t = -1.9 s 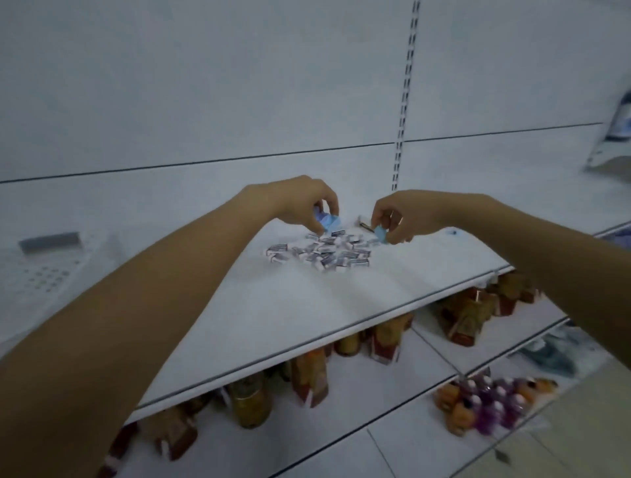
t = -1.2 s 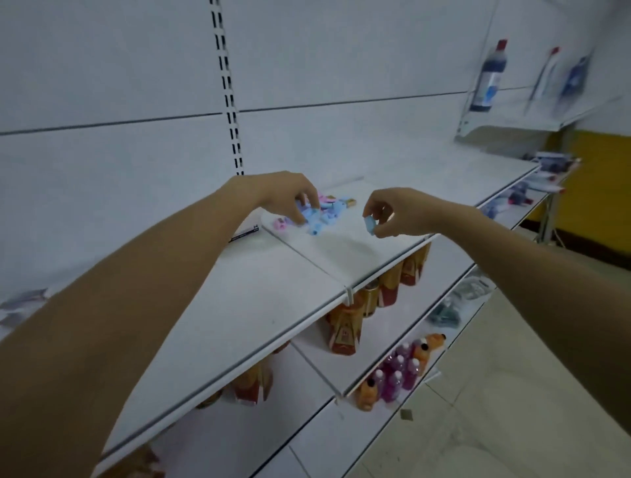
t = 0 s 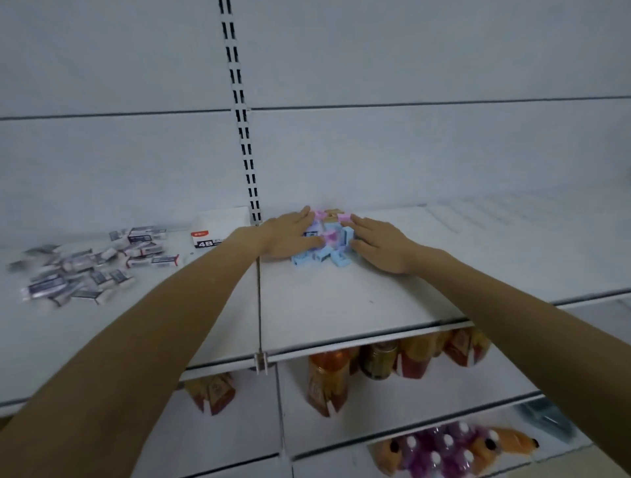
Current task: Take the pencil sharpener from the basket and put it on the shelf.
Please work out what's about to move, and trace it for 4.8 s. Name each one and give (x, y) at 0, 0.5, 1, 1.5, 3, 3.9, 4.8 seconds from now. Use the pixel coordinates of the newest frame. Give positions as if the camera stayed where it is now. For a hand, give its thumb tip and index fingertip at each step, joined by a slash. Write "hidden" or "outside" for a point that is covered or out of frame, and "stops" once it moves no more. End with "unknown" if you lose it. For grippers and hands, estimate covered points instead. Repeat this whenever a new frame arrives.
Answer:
left hand: (324, 240)/(311, 211) (195, 156)/(201, 158) outside outside outside outside outside
right hand: (350, 239)/(343, 221) (229, 226)/(221, 218) outside outside outside outside outside

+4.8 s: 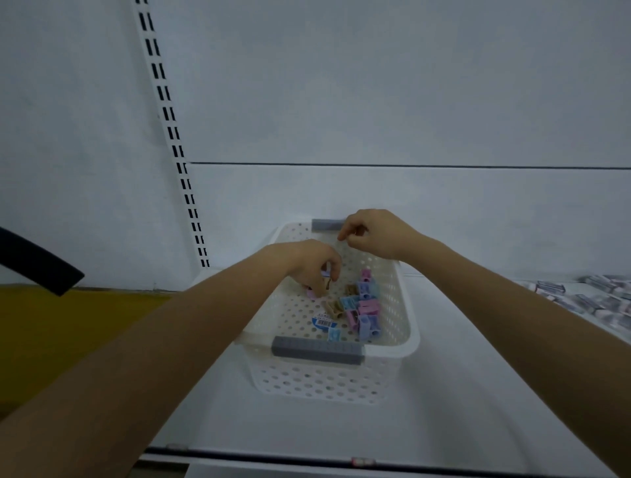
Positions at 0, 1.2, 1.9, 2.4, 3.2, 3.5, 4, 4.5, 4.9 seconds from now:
purple, pink and tan pencil sharpeners: (323, 277) (308, 221) (298, 205) (367, 211) outside outside outside hidden hidden
light blue pencil sharpener: hidden (336, 289) (332, 259) (426, 235) outside outside outside hidden hidden
left hand: (325, 291)/(334, 278) (317, 235)/(322, 217) (307, 221)/(312, 202) (368, 226)/(381, 214) outside outside outside outside outside
right hand: (347, 237)/(339, 238) (342, 298)/(318, 283) (336, 266)/(326, 255) (431, 246)/(417, 233) outside outside outside outside outside

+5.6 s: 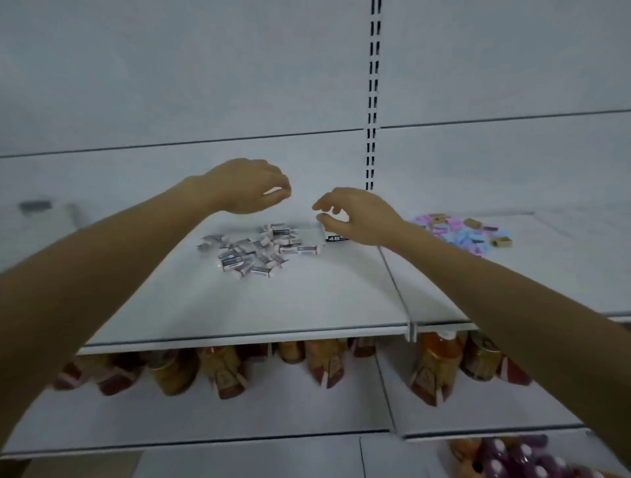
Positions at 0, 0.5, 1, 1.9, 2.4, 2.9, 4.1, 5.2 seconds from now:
blue and tan pencil sharpeners: hidden hidden hidden (6, 264) outside outside outside (62, 189)
blue, pink and purple pencil sharpeners: hidden hidden hidden (26, 260) (26, 260) (32, 257) (11, 261) (138, 234)
left hand: (288, 190)/(289, 190) outside outside (2, 278)/(31, 261) outside/(12, 265) outside/(11, 225) outside (79, 199)/(83, 186)
right hand: (317, 213)/(312, 207) (26, 253)/(32, 252) outside (28, 224)/(27, 222) (29, 224)/(30, 222) (33, 265)/(45, 251) (16, 266)/(12, 260) (137, 241)/(142, 226)

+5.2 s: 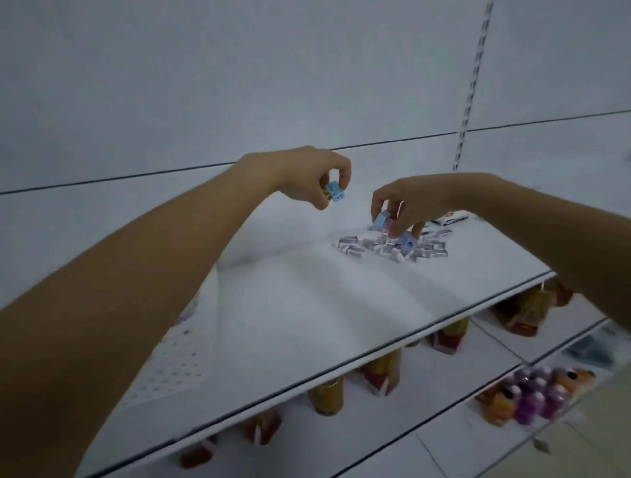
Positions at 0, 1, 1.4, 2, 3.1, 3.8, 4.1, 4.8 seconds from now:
blue and tan pencil sharpeners: (334, 192) (541, 194) (522, 198) hidden hidden hidden hidden hidden
blue, pink and purple pencil sharpeners: (392, 228) (605, 209) (568, 194) hidden hidden hidden hidden hidden
left hand: (327, 204)/(343, 188) (538, 206)/(550, 194) (521, 207)/(529, 198) (524, 207)/(497, 196) (511, 170)/(489, 175) (379, 246)/(346, 246) (204, 293)/(182, 287) (116, 285)/(127, 277)
right hand: (390, 236)/(377, 223) (601, 215)/(591, 204) (565, 197)/(558, 191) (528, 199)/(510, 194) (521, 195)/(505, 192) (409, 264)/(377, 263) (301, 313)/(267, 317) (140, 256)/(124, 257)

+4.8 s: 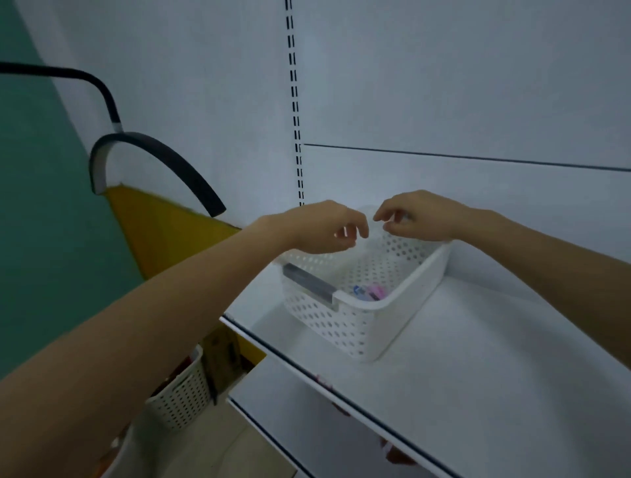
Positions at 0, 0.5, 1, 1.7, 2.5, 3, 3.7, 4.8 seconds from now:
pink and blue pencil sharpeners: (376, 293) (376, 293) (376, 293) (389, 299) (383, 278) (370, 230) (365, 216) outside
light blue pencil sharpeners: hidden (410, 274) (410, 274) (410, 274) (410, 274) (416, 279) (402, 279) outside
left hand: (353, 239)/(364, 236) (376, 247)/(388, 248) (373, 298)/(407, 286) (392, 299)/(417, 292) (384, 294)/(404, 284) (374, 244)/(391, 233) (370, 229)/(387, 217) outside
right hand: (383, 225)/(373, 220) (382, 221)/(378, 219) (412, 238)/(410, 231) (407, 243)/(400, 240) (401, 240)/(399, 236) (424, 278)/(407, 260) (412, 286)/(394, 273) outside

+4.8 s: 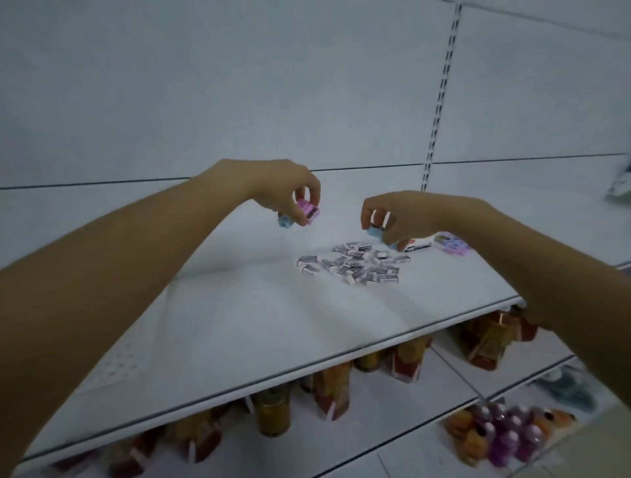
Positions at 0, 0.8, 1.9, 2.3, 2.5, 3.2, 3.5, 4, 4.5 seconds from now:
pink and blue pencil sharpeners: (305, 211) (498, 226) hidden hidden hidden hidden hidden hidden hidden
light blue pencil sharpeners: (378, 234) (579, 243) hidden hidden hidden hidden hidden hidden hidden
left hand: (309, 224)/(315, 209) (504, 234)/(503, 224) (473, 240)/(460, 231) (475, 240)/(453, 227) (463, 232)/(444, 226) (363, 203)/(348, 206) (243, 262)/(226, 263) (29, 258)/(31, 250) (42, 289)/(51, 273)
right hand: (383, 240)/(365, 231) (583, 248)/(565, 237) (496, 235)/(481, 227) (497, 234)/(480, 227) (497, 227)/(482, 220) (387, 244)/(372, 248) (306, 294)/(291, 301) (146, 252)/(133, 258) (101, 273)/(88, 273)

